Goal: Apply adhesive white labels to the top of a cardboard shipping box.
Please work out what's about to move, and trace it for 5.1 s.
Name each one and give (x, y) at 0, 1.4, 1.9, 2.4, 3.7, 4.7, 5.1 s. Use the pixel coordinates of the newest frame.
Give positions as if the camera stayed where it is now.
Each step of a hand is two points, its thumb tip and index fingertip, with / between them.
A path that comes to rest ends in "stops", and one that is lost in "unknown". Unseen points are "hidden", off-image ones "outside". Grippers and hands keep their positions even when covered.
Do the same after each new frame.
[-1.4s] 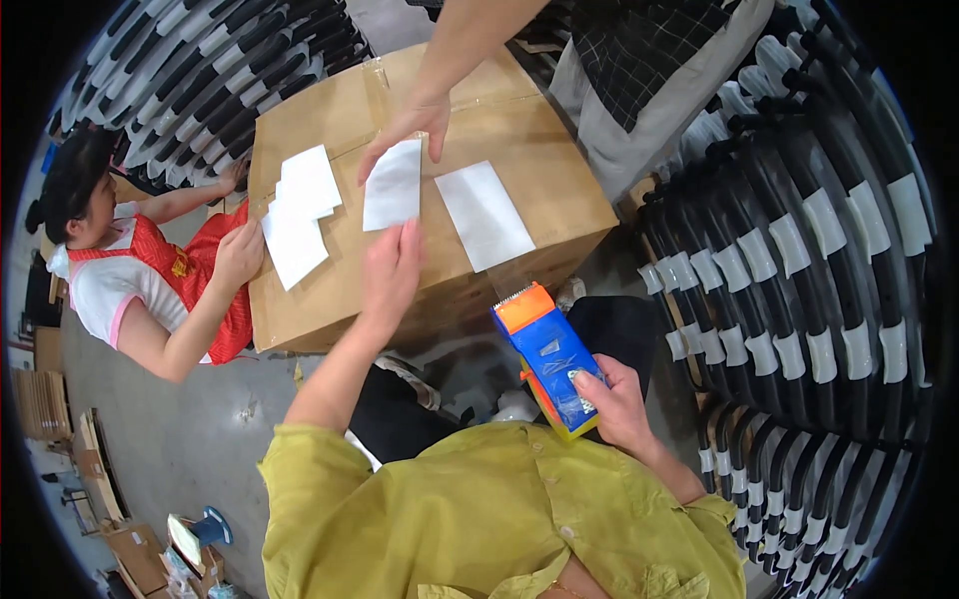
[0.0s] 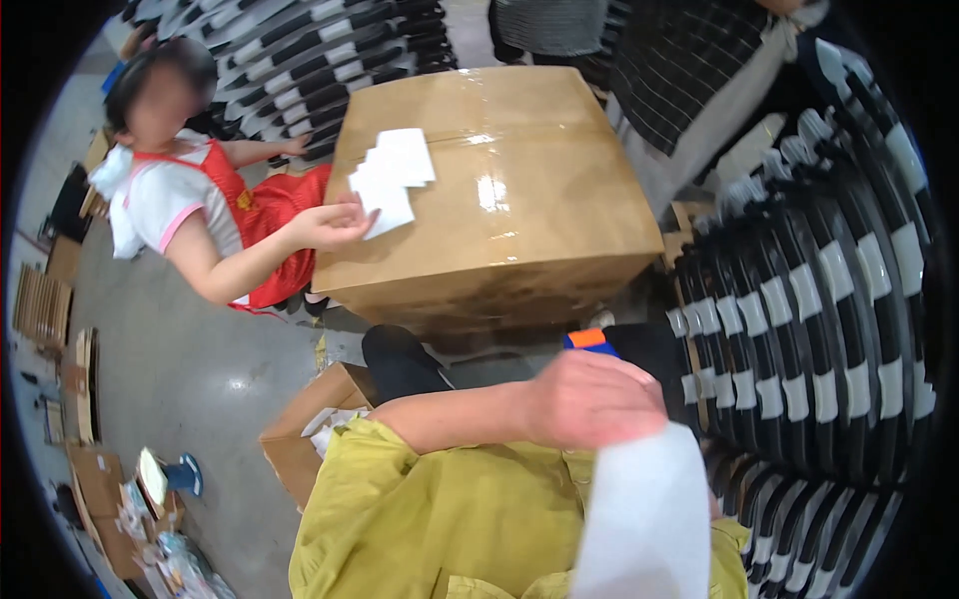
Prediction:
blue and orange tape dispenser: (590, 344) (582, 374) (602, 391) (633, 362) (577, 359) (595, 389) (589, 387)
white foam sheet: (646, 517) (369, 128) (360, 101) hidden hidden hidden hidden
white foam sheet: hidden hidden (414, 151) (548, 241) (543, 248) (541, 252) (382, 184)
left hand: (638, 426)/(651, 424) (407, 173)/(387, 132) (414, 142)/(418, 124) (553, 217)/(542, 181) (482, 257)/(487, 280) (467, 261)/(484, 234) (367, 205)/(355, 203)
right hand: (624, 377)/(606, 387) (592, 371)/(580, 382) (616, 395)/(605, 399) (658, 399)/(643, 382) (602, 365)/(584, 368) (627, 371)/(605, 373) (610, 378)/(597, 386)

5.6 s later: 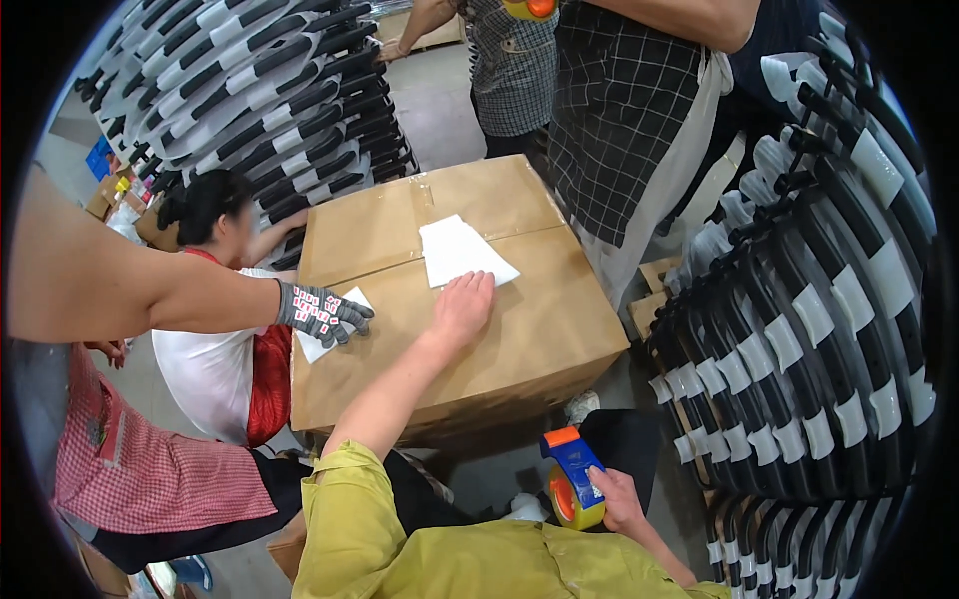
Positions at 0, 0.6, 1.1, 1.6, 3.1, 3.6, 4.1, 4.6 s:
blue and orange tape dispenser: (574, 478) (586, 467) (556, 490) (527, 488) (547, 492) (560, 475) (563, 472) (566, 468)
white foam sheet: (475, 261) (443, 357) (443, 368) (443, 368) (595, 476) (352, 327) (346, 329) (339, 355)
left hand: (490, 295)/(488, 274) (492, 405)/(481, 386) (514, 444)/(521, 452) (444, 367)/(443, 370) (531, 480)/(538, 475) (329, 343)/(320, 343) (331, 355)/(328, 345) (405, 329)/(405, 311)
right hand: (593, 472)/(582, 477) (617, 492)/(604, 479) (586, 526)/(581, 503) (554, 518)/(548, 505) (572, 467)/(556, 469) (584, 461)/(570, 466) stops

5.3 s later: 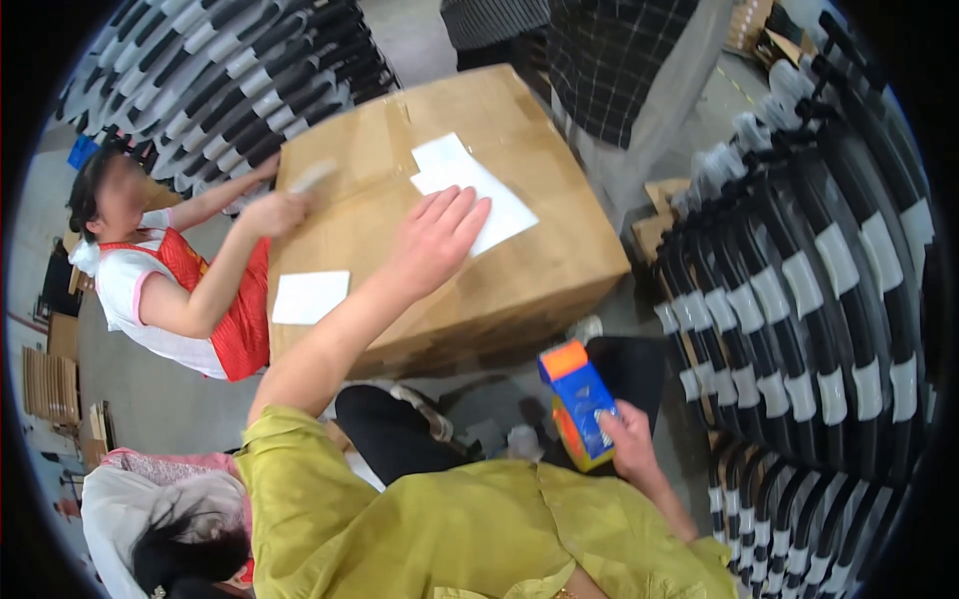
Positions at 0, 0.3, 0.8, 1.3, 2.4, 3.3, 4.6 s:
blue and orange tape dispenser: (578, 404) (584, 405) (540, 429) (526, 399) (557, 446) (569, 410) (532, 422)
white foam sheet: (491, 210) (442, 293) (432, 303) (432, 303) (597, 407) (346, 106) (358, 138)
left hand: (461, 234)/(481, 201) (456, 350)/(461, 305) (499, 363)/(495, 366) (435, 264)/(430, 257) (520, 404)/(524, 398) (328, 132)/(323, 121) (411, 530)/(398, 532)
right hand: (600, 415)/(589, 412) (615, 437)/(603, 425) (569, 474)/(568, 449) (551, 425)/(548, 413) (576, 436)/(564, 428) (593, 398)/(583, 411) (537, 403)/(540, 412)

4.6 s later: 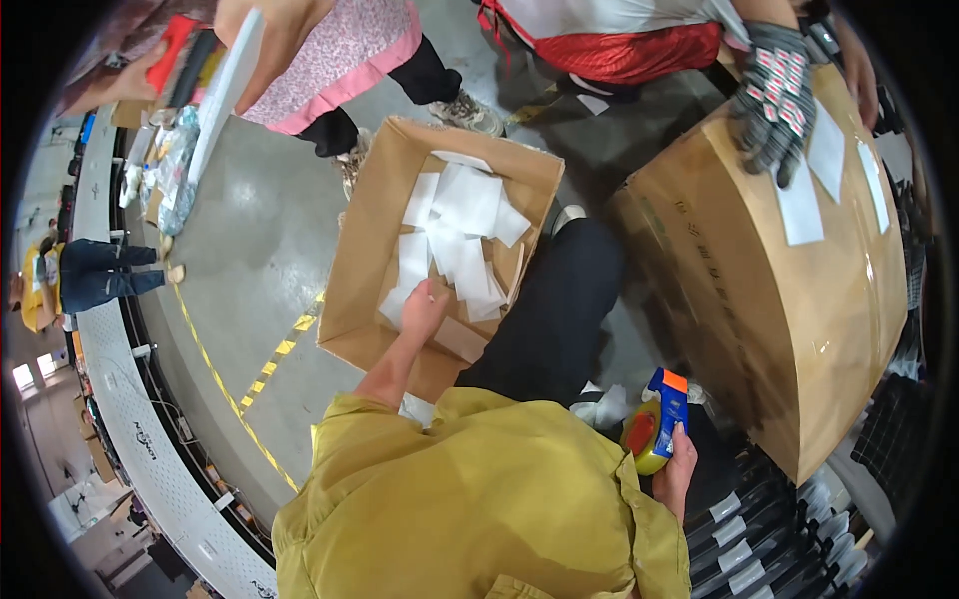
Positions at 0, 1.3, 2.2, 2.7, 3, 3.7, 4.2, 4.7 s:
blue and orange tape dispenser: (658, 421) (670, 408) (790, 350) (765, 463) (754, 470) (712, 482) (689, 494) (703, 494)
stack of white foam sheets: hidden (529, 259) (572, 335) (587, 458) (624, 447) (818, 215) (870, 273) (870, 273)
white foam sheet: hidden hidden hidden hidden hidden hidden (870, 298) (831, 422)
left hand: (447, 299)/(432, 282) (531, 274)/(509, 254) (561, 334)/(632, 291) (619, 443)/(675, 445) (630, 468)/(692, 383) (826, 211)/(849, 201) (890, 267)/(889, 248) (850, 389)/(861, 371)
right hand: (682, 425)/(668, 425) (675, 390)/(668, 393) (742, 406)/(779, 397) (705, 495)/(750, 505) (697, 502)/(737, 511) (685, 501)/(693, 500) (663, 510)/(667, 509) (672, 516)/(681, 514)

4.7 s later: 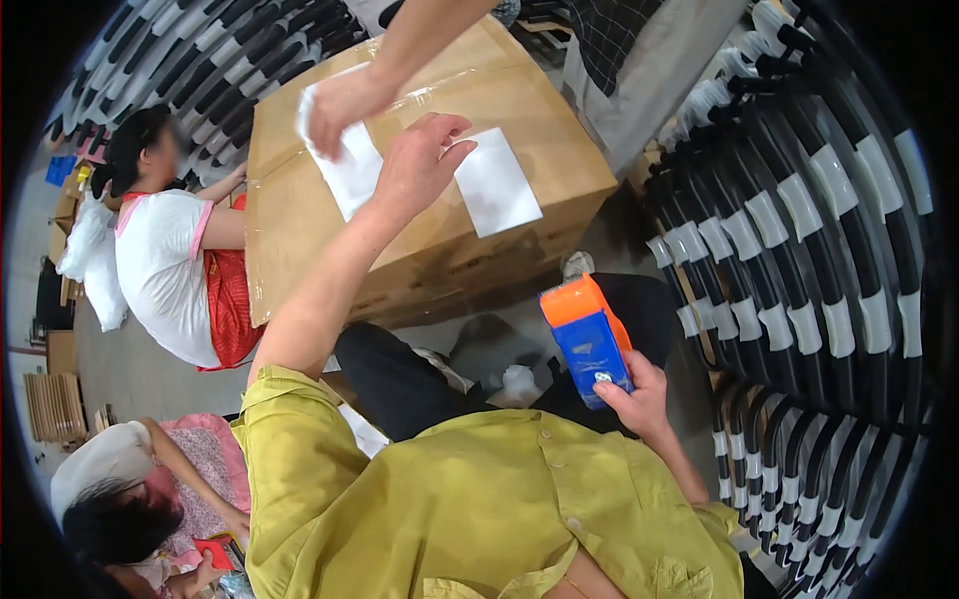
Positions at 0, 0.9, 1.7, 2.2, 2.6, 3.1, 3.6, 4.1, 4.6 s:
blue and orange tape dispenser: (587, 338) (568, 373) (577, 323) (567, 325) (568, 367) (572, 360) (564, 348) (559, 351) (572, 343)
white foam sheet: (496, 181) (488, 192) (488, 192) (488, 192) (448, 192) (349, 145) (293, 159) (282, 163) (282, 163)
left hand: (475, 147)/(465, 127) (542, 309)/(547, 322) (482, 149)/(473, 157) (461, 252)/(477, 291) (485, 230)/(492, 235) (314, 217)/(300, 179) (281, 174)/(268, 174) (412, 145)/(387, 133) (435, 187)/(411, 151)
right hand: (597, 383)/(609, 365) (590, 442)/(604, 387) (599, 364)/(597, 343) (593, 353)/(586, 343) (591, 405)/(587, 386) (598, 343)/(582, 351) (583, 336)/(574, 345) (575, 343)/(566, 351) (593, 346)/(580, 345)

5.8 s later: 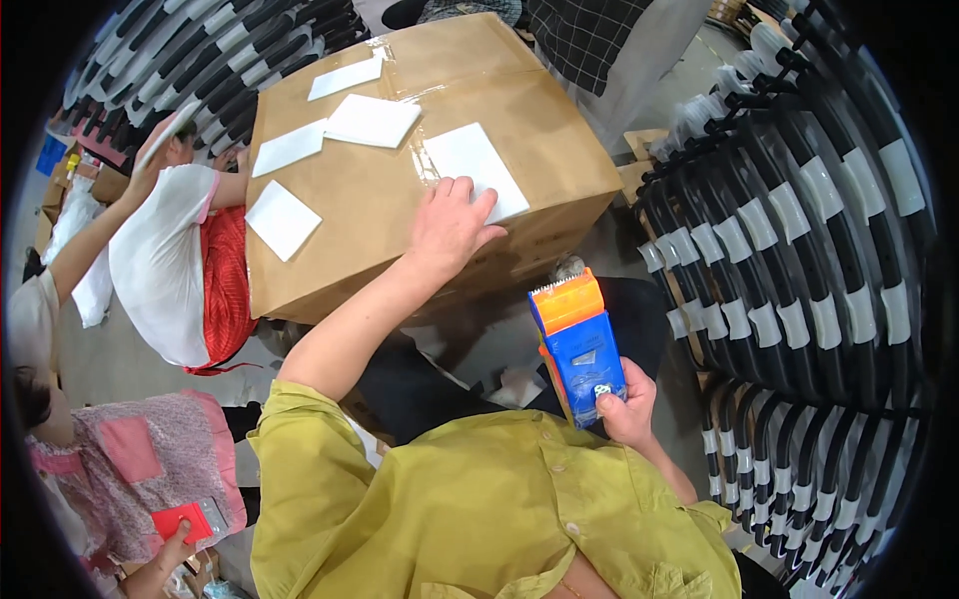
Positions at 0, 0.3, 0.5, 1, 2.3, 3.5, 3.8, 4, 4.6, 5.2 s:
blue and orange tape dispenser: (578, 346) (590, 358) (584, 371) (567, 371) (581, 341) (578, 356) (582, 357) (564, 373) (567, 346) (571, 336)
white foam sheet: (477, 172) (483, 165) (483, 165) (483, 165) (483, 165) (475, 177) (672, 369) (633, 374) (326, 70) (331, 93)
left hand: (496, 232)/(486, 199) (564, 281)/(561, 310) (555, 299)/(551, 320) (545, 310)/(544, 306) (480, 181)/(477, 194) (500, 217)/(506, 214) (595, 375)/(609, 364) (543, 352)/(559, 333) (298, 97)/(294, 81) (308, 126)/(312, 114)
right hand: (598, 397)/(593, 371) (609, 416)/(607, 379) (603, 432)/(606, 384) (594, 435)/(596, 390) (604, 389)/(601, 365) (600, 397)/(596, 377) (616, 345)/(597, 345) (612, 337)/(591, 334) (586, 341)/(579, 352) (590, 332)/(581, 340)

